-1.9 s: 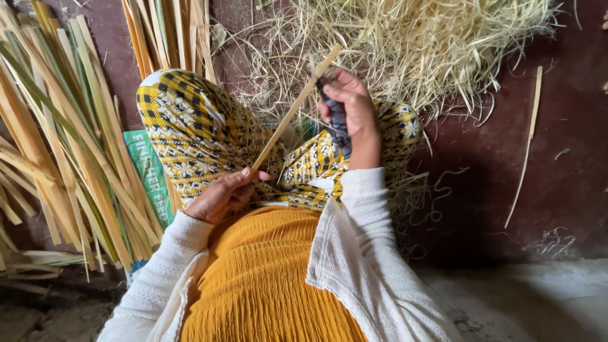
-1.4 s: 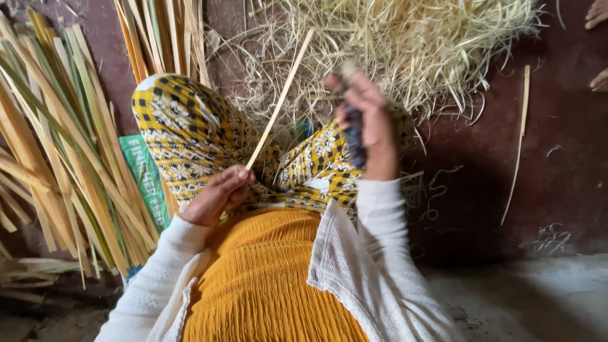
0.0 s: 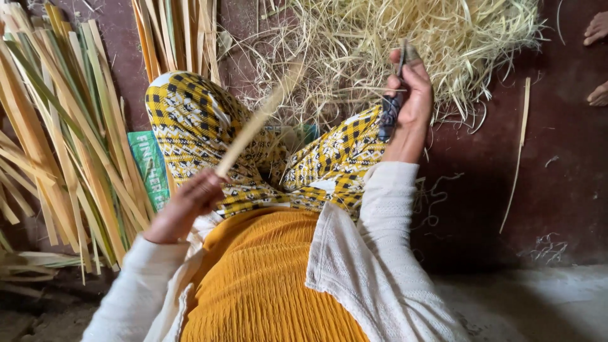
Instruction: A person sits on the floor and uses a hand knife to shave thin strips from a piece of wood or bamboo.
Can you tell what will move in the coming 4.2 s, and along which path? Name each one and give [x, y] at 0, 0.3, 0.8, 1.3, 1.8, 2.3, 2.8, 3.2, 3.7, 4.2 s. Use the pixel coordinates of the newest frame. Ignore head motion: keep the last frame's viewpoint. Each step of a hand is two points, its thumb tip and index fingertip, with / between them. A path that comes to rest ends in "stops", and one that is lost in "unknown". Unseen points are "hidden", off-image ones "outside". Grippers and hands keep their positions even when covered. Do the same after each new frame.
knife with dark wrapped handle: [392, 99] [368, 106] [317, 119] [340, 119] [337, 134] [308, 148] [297, 158] [300, 158] stops
tan bamboo strip: [242, 141] [113, 80] [252, 100] [312, 91] [335, 90] [319, 89] [303, 92] [302, 96] [303, 96] [309, 101]
left hand: [213, 176]/[226, 179] [26, 55]/[16, 48] [263, 89]/[265, 84] [146, 141]/[178, 124] [265, 143]/[268, 121] [287, 140]/[291, 130] [291, 130]/[294, 135] [286, 133]/[286, 140] [287, 128]/[284, 141] [292, 126]/[284, 143]
right hand: [400, 62]/[404, 40] [372, 73]/[380, 58] [312, 84]/[309, 82] [339, 81]/[339, 80] [328, 103]/[326, 97] [299, 115]/[294, 110] [284, 131]/[285, 109] [287, 131]/[288, 114] [290, 128]/[288, 118] [293, 128]/[292, 119]

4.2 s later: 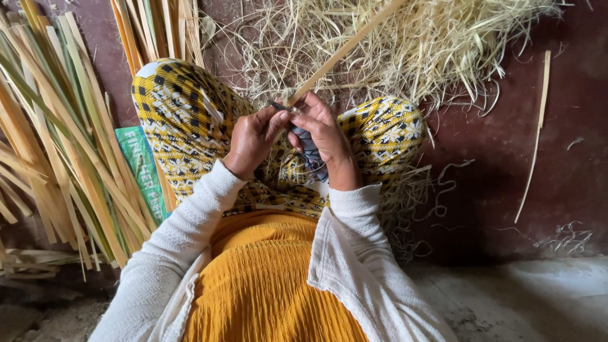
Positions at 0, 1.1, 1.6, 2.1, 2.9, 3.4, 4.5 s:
knife with dark wrapped handle: [304, 142] [330, 126] [327, 131] [426, 90] [314, 140] [338, 128] [421, 103]
tan bamboo strip: [309, 85] [294, 101] [293, 110] [266, 135] [304, 99] [290, 122] [274, 127]
left hand: [292, 112]/[285, 130] [273, 127]/[264, 142] [267, 139]/[265, 158] [242, 171]/[241, 175] [273, 127]/[279, 131] [262, 154]/[268, 161] [244, 167]/[247, 165]
right hand: [293, 114]/[292, 105] [316, 92]/[315, 85] [315, 103]/[312, 91] [437, 52]/[443, 29] [300, 114]/[298, 103] [327, 98]/[327, 91] [441, 69]/[450, 56]

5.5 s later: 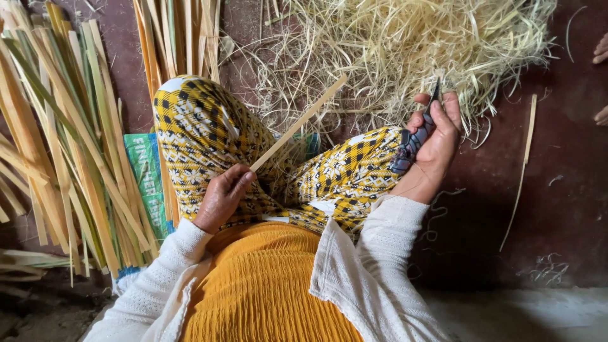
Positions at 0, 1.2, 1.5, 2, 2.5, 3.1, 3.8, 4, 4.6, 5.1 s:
knife with dark wrapped handle: [419, 131] [417, 119] [419, 119] [414, 120] [414, 124] [418, 125] [362, 150] [326, 164] [303, 177] [305, 179]
tan bamboo strip: [280, 142] [96, 116] [114, 118] stops
green bamboo strip: hidden hidden hidden hidden [161, 50] [167, 49] [169, 54] [250, 83] [313, 126] [315, 132]
left hand: [250, 173]/[255, 177] [113, 149]/[115, 139] [136, 125]/[122, 114] [181, 75]/[176, 73] [171, 72]/[169, 64] [162, 59]/[162, 71] [172, 70]/[170, 61] [224, 118]/[220, 106] [295, 160]/[290, 137] [300, 163]/[297, 144]
right hand: [437, 102]/[442, 91] [429, 88]/[438, 80] [431, 83]/[436, 79] [426, 88]/[432, 78] [426, 89]/[432, 81] [430, 93]/[439, 83] [381, 116]/[386, 99] [342, 129]/[346, 112] [302, 148]/[302, 130] [303, 156]/[297, 136]

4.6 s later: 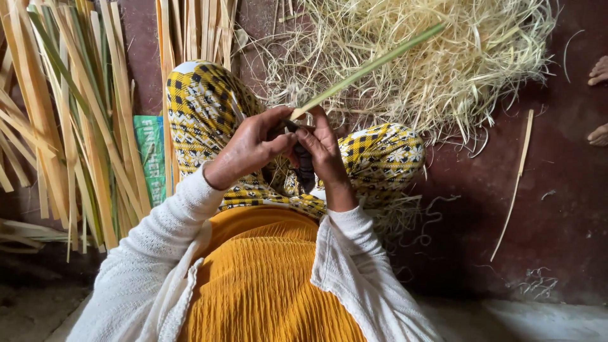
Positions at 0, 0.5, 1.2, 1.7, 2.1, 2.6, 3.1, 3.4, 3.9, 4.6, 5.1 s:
knife with dark wrapped handle: [302, 155] [304, 155] [305, 151] [338, 143] [360, 134] [362, 146] [310, 154] [310, 155] [310, 155] [318, 150] [382, 129]
green bamboo strip: [318, 101] [320, 105] [321, 111] [297, 130] [283, 138] [291, 107] [309, 100] [311, 100] [309, 103] [297, 118] [276, 146]
left hand: [297, 133]/[294, 110] [302, 134]/[301, 117] [307, 136]/[298, 124] [288, 146]/[283, 131] [271, 153]/[268, 141] [273, 129]/[280, 123] [301, 133]/[300, 127] [306, 129]/[302, 129] [306, 125]/[296, 133] [298, 131]/[282, 146] [269, 150]/[256, 169]
right hand: [304, 125]/[306, 107] [305, 131]/[301, 112] [309, 130]/[299, 127] [352, 117]/[346, 121] [377, 108]/[372, 111] [370, 109]/[366, 107] [304, 128]/[307, 109] [303, 126]/[306, 107] [303, 125]/[304, 116] [319, 115]/[316, 109] [401, 95]/[404, 80]

